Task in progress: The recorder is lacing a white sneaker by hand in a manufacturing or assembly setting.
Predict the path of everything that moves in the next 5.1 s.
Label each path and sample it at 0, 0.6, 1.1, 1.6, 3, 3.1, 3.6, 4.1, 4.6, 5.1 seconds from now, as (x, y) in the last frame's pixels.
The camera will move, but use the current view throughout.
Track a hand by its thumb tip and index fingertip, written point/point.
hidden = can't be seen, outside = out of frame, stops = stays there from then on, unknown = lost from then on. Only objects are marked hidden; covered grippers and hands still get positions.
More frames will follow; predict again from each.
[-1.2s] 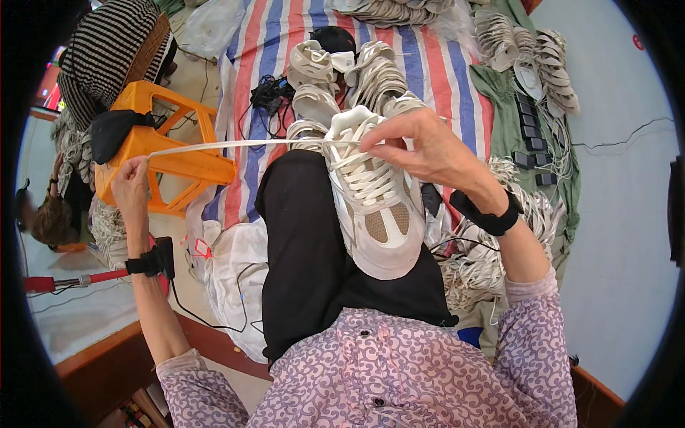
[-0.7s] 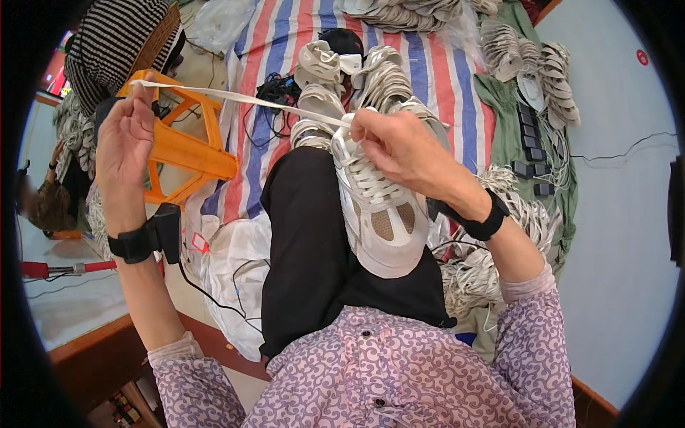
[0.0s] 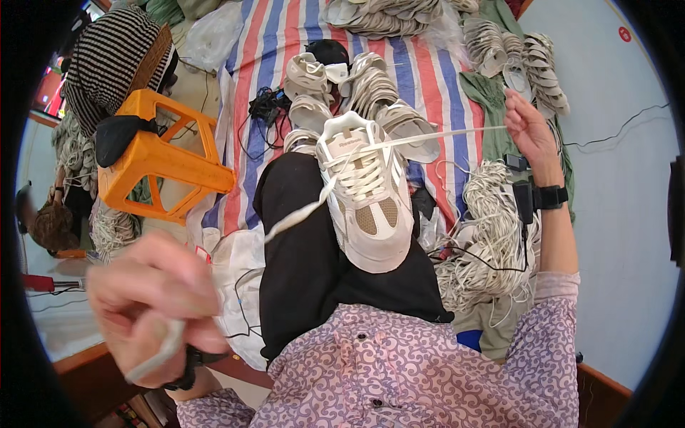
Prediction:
left hand: (167, 311)/(192, 295) (286, 180)/(295, 183) (294, 162)/(299, 168) (311, 161)/(312, 170) (324, 159)/(320, 156) (340, 170)/(329, 160) (339, 157)/(331, 154) (332, 155)/(330, 157) (356, 137)/(361, 134) (366, 141)/(362, 140)
right hand: (512, 99)/(502, 89) (395, 139)/(395, 143) (389, 132)/(392, 138) (380, 131)/(381, 123) (404, 83)/(406, 79) (406, 74)/(408, 76) (407, 73)/(399, 76) (470, 50)/(457, 49) (397, 134)/(396, 135) (381, 148)/(384, 146)

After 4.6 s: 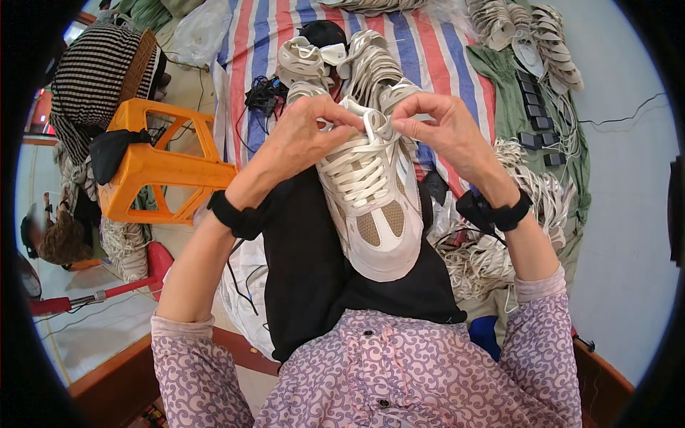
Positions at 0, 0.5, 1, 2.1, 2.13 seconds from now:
left hand: (350, 130)/(357, 126) (363, 134)/(359, 132) (254, 128)/(247, 125) (210, 187)/(212, 181) (217, 178)/(220, 171)
right hand: (397, 125)/(397, 125) (380, 143)/(383, 141) (375, 128)/(375, 126) (418, 153)/(412, 150) (420, 164)/(414, 160)

